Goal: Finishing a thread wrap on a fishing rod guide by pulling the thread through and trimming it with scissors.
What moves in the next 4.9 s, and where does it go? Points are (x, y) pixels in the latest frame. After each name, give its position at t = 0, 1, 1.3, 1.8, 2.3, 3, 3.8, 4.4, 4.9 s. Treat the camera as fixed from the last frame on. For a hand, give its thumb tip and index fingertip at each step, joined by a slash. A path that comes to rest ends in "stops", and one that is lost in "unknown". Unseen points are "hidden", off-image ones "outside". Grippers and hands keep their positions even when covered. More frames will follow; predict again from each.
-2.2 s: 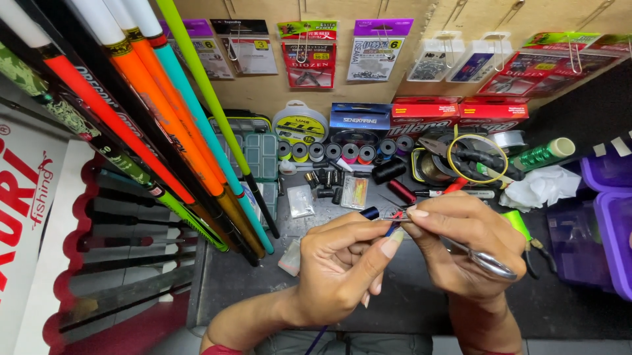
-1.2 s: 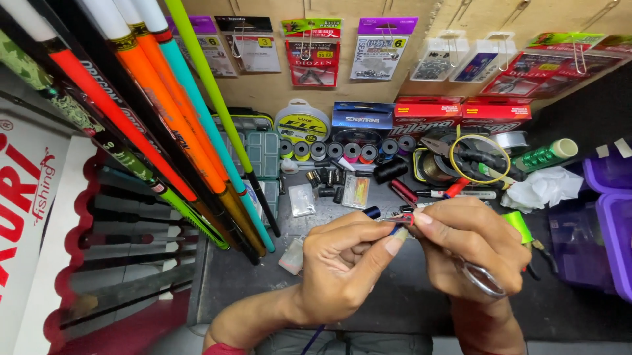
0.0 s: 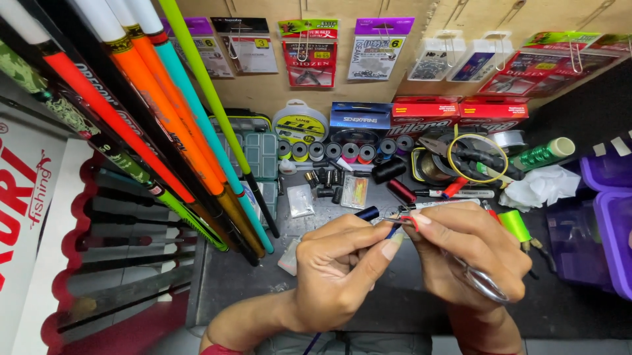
thin blue telescopic fishing rod: (392, 231) (391, 231) (392, 231) (392, 234) (394, 225) (395, 228) (367, 265) (358, 280) (364, 268)
small silver scissors: (454, 259) (455, 249) (454, 248) (449, 268) (499, 253) (497, 258) stops
left hand: (392, 244)/(395, 229) (396, 246)/(401, 227) (396, 246)/(399, 225) (393, 243)/(396, 231) (383, 239)/(406, 225) (383, 239)/(407, 227) (366, 228)/(404, 231) (382, 235)/(406, 235) (352, 222)/(401, 220)
right hand: (402, 221)/(418, 224) (405, 219)/(418, 217) (403, 218)/(416, 215) (414, 223)/(414, 224) (452, 222)/(469, 221) (444, 222)/(458, 220) (443, 224)/(457, 222) stops

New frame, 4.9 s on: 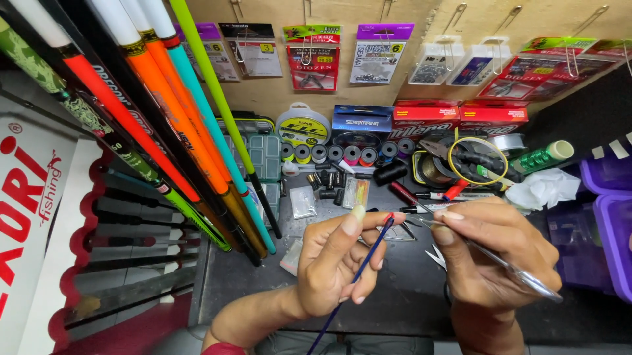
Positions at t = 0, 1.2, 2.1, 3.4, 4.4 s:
thin blue telescopic fishing rod: (363, 264) (359, 254) (328, 251) (315, 235) (317, 296)
small silver scissors: (488, 252) (391, 266) (402, 275) stops
left hand: (352, 219)/(400, 219) (359, 268)/(354, 237) (338, 241)/(329, 222) (316, 244)/(309, 228) (333, 298)/(320, 279)
right hand: (437, 222)/(450, 219) (395, 281)/(401, 281) outside outside (478, 289)/(480, 279)

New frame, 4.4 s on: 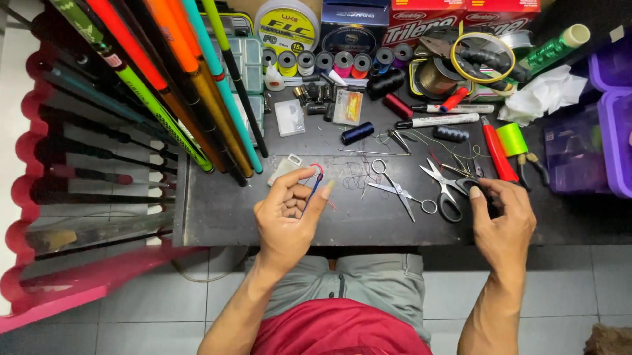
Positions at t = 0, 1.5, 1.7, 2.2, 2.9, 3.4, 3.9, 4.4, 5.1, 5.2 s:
thin blue telescopic fishing rod: (312, 190) (340, 197) (343, 199) (345, 193) (351, 192) (352, 194) (337, 174) (315, 208) (357, 218) (359, 218)
metal nail clipper: (461, 171) (441, 197) (425, 195) (415, 196) (386, 213) (384, 214) (414, 200) (430, 209) (398, 248) (397, 248)
left hand: (330, 190)/(314, 173) (330, 206)/(338, 211) (334, 209)/(343, 214) (338, 204)/(346, 211) (342, 206)/(353, 208) (341, 206)/(354, 211) (355, 187)/(362, 181) (337, 182)/(334, 157) (358, 235)/(365, 211) (360, 234)/(366, 213)
right hand: (477, 191)/(480, 182) (446, 179)/(450, 196) (442, 186)/(434, 200) (435, 202)/(448, 183) (386, 240)/(424, 215) (387, 237)/(419, 218) (412, 219)/(457, 207) (425, 234)/(471, 212) (386, 265)/(435, 261) (387, 264)/(434, 260)

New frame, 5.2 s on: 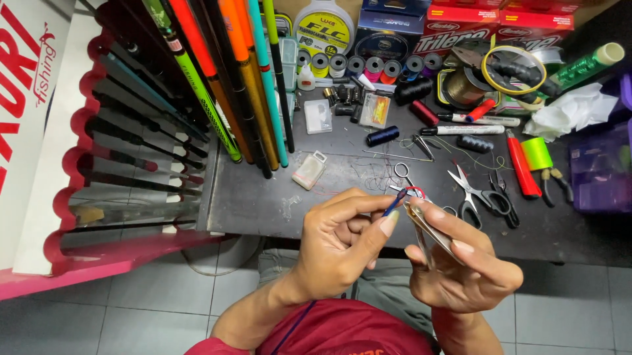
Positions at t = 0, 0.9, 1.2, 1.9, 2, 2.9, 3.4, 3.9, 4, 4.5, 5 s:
thin blue telescopic fishing rod: (391, 206) (393, 205) (390, 198) (377, 169) (379, 170) (399, 204) (396, 204) (376, 204) (348, 236) (319, 230) (334, 185)
metal nail clipper: (429, 235) (425, 227) (420, 216) (425, 190) (428, 189) (437, 184) stops
left hand: (391, 221)/(399, 202) (393, 219)/(399, 199) (388, 211)/(395, 194) (372, 182)/(378, 171) (373, 186)/(380, 182) (387, 210)/(399, 227) (394, 215)/(392, 213) (388, 213)/(378, 195) (366, 209)/(360, 193) (271, 285)/(274, 273) (270, 309)/(270, 306)
right hand: (415, 253)/(465, 250) (415, 244)/(458, 240) (418, 229)/(454, 229) (412, 186)/(430, 178) (418, 186)/(435, 184) (413, 198)/(386, 196) (407, 196)/(385, 201) (384, 192)/(371, 188) (379, 191)/(368, 187) (370, 141)/(376, 142) (410, 33)/(417, 32)

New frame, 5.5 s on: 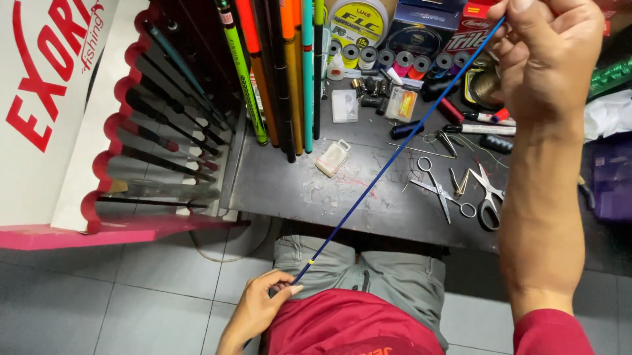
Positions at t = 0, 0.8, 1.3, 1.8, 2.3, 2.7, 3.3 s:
thin blue telescopic fishing rod: (387, 166) (351, 199) (354, 182) (360, 172) (361, 157) (356, 146) (350, 134)
left hand: (299, 287)/(297, 287) (351, 212)/(341, 209) (356, 189)/(347, 188) (361, 182)/(350, 181) (347, 176)/(352, 175) (340, 161)/(352, 166) (341, 152)/(348, 160)
right hand: outside/(514, 6) (374, 164)/(376, 149) (407, 138)/(377, 139) (404, 130)/(385, 134) (430, 130)/(412, 133) (451, 171)/(438, 173) (453, 180)/(440, 180)

